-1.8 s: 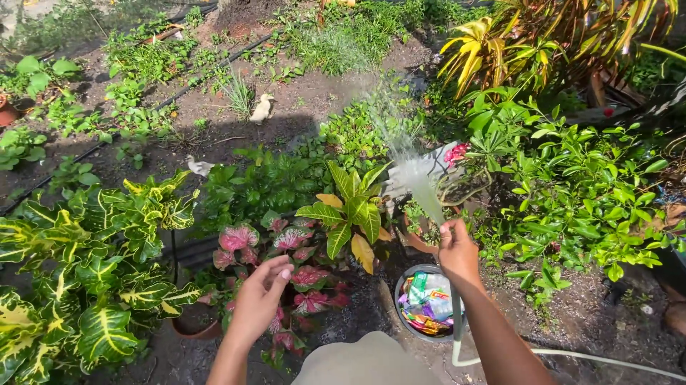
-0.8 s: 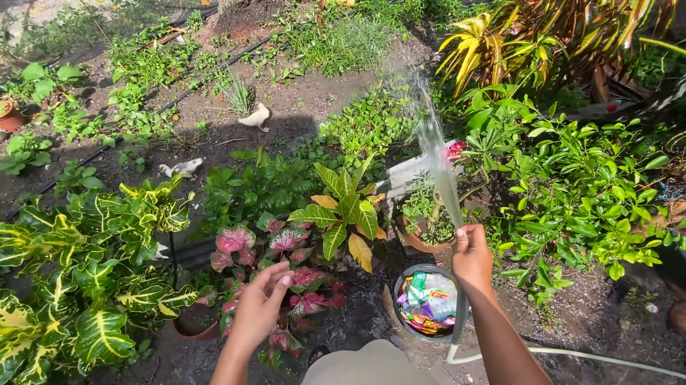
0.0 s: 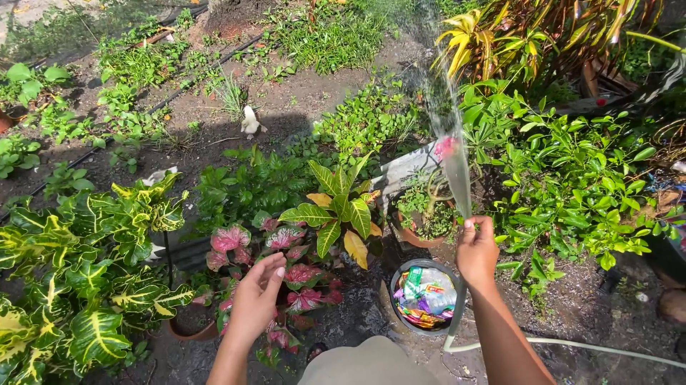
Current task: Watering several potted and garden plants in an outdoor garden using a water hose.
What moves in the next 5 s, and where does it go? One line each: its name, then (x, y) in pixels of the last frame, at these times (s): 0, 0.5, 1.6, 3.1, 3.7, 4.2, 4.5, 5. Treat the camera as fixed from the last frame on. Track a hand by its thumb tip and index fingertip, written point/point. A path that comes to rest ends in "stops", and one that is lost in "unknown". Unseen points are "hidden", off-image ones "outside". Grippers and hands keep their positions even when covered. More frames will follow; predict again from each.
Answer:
pale green garden hose: (456, 321) (456, 326) (443, 337) (443, 341) (441, 345) (441, 350) stops
right hand: (467, 222)/(468, 224) (466, 224)/(469, 226) (409, 245)/(413, 245) (403, 253)/(407, 253) (396, 259)/(400, 260) (389, 263)/(393, 263) (389, 263)/(393, 263) (384, 267)/(388, 267)

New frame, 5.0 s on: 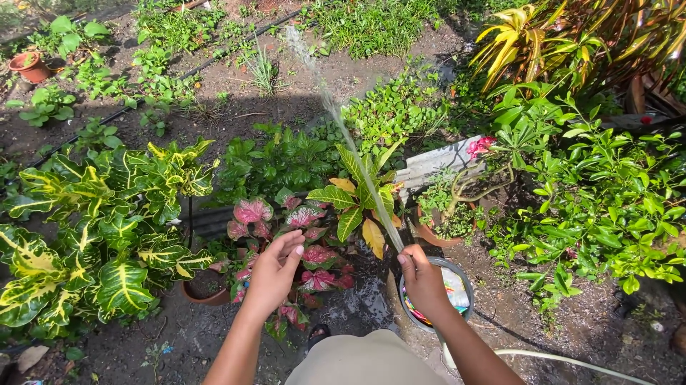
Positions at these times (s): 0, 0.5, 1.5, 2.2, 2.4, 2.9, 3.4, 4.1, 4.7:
pale green garden hose: (447, 350) (448, 347) (448, 348) (448, 349) (448, 349) (449, 350) (449, 350) (451, 364) (449, 354)
left hand: (301, 249)/(300, 233) (300, 249)/(300, 233) (299, 250)/(299, 234) (299, 249)/(299, 233) (299, 249)/(300, 233) (299, 249)/(300, 233) (300, 249)/(300, 233) (300, 251)/(299, 234) (312, 257)/(312, 240)
right hand: (400, 259)/(403, 258) (411, 253)/(414, 256) (404, 256)/(407, 256) (405, 258)/(410, 258) (406, 258)/(410, 258) (407, 259)/(411, 259) (406, 262)/(410, 260) (388, 268)/(392, 266) (391, 257)/(396, 257)

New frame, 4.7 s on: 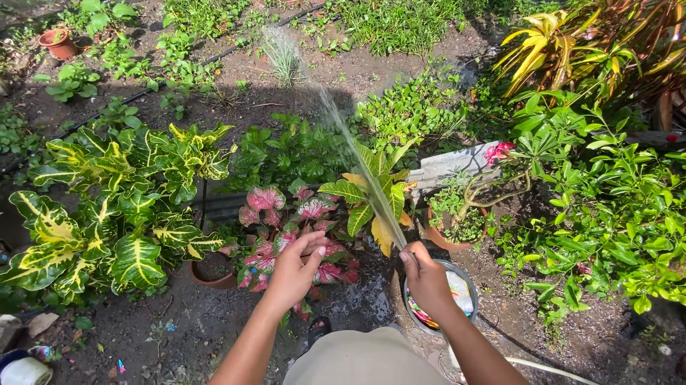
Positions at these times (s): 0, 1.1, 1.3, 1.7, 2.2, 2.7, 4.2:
pale green garden hose: (453, 357) (462, 341) (461, 339) (460, 340) (458, 336) (459, 338) (456, 330)
right hand: (401, 256)/(406, 256) (472, 236)/(476, 237) (473, 233)/(477, 236) (469, 235)/(474, 236) (462, 232)/(466, 235) (466, 235)/(469, 239) (451, 215)/(453, 219)

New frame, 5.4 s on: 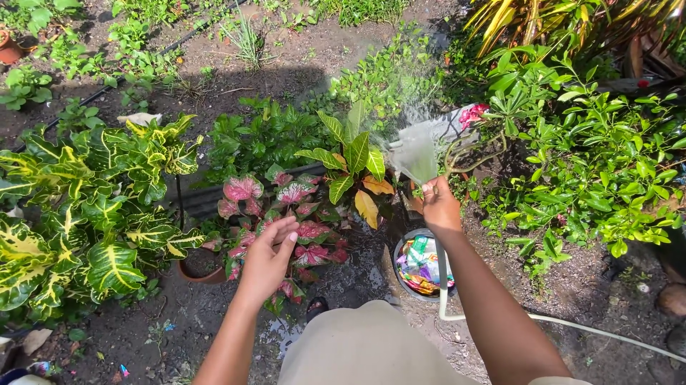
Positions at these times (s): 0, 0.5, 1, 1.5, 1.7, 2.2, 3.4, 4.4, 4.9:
pale green garden hose: (444, 294) (444, 294) (448, 303) (502, 314) (498, 314) (340, 199) (401, 260) (400, 251) (402, 249)
left hand: (294, 236)/(295, 219) (294, 237)/(294, 220) (295, 234)/(295, 218) (301, 233)/(298, 217) (308, 232)/(304, 216) (282, 239)/(274, 224) (176, 281)/(170, 266) (221, 274)/(213, 260) (220, 274)/(213, 257)
right hand: (424, 186)/(428, 190) (424, 185)/(428, 188) (392, 202)/(395, 199) (356, 232)/(359, 229) (345, 237)/(347, 233) (340, 199)/(346, 212) (367, 192)/(369, 195) (360, 182)/(362, 190) (359, 185)/(360, 191)

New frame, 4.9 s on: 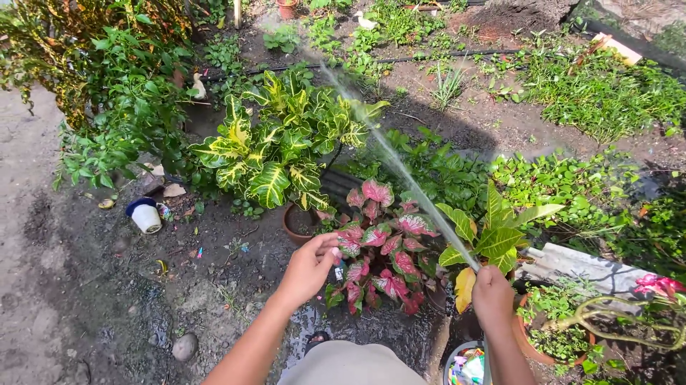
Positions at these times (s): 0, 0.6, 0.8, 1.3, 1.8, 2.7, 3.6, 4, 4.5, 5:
pale green garden hose: (488, 361) (490, 359) (490, 359) (488, 369) (486, 377) outside (492, 350) (477, 347) (440, 375) outside
left hand: (334, 251)/(336, 235) (333, 249)/(335, 233) (332, 248)/(333, 232) (335, 248)/(335, 231) (334, 247)/(335, 230) (338, 246)/(339, 229) (356, 245)/(357, 229) (417, 269)/(421, 254) (371, 282)/(372, 265) (238, 357)/(237, 335)
right hand: (486, 270)/(481, 275) (490, 266)/(486, 273) (491, 264)/(486, 273) (489, 260)/(485, 268) (488, 260)/(482, 268) (485, 262)/(480, 268) (473, 235)/(473, 234) (446, 240)/(444, 235) (418, 266)/(421, 261) (406, 325)/(409, 321)

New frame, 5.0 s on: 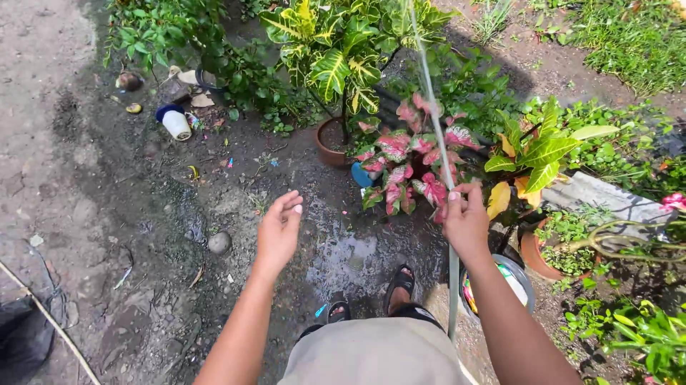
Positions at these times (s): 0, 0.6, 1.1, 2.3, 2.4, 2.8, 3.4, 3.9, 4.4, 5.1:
pale green garden hose: (453, 283) (448, 288) (461, 280) (474, 292) (474, 292) (460, 282) (451, 281) (434, 285) (383, 291) (367, 308)
left hand: (298, 209)/(296, 193) (300, 212)/(300, 199) (335, 205)/(336, 193) (346, 206)/(345, 191) (348, 206)/(347, 191) (364, 218)/(364, 204) (433, 234)/(431, 227) (424, 236)/(426, 236) (382, 234)/(392, 243) (363, 229)/(361, 224)
right hand: (450, 196)/(454, 193) (435, 201)/(438, 200) (454, 192)/(457, 190) (443, 207)/(443, 208) (440, 208)/(440, 209) (435, 203)/(437, 204) (430, 206)/(431, 204) (424, 207)/(425, 203) (386, 205)/(388, 202) (398, 221)/(400, 220)

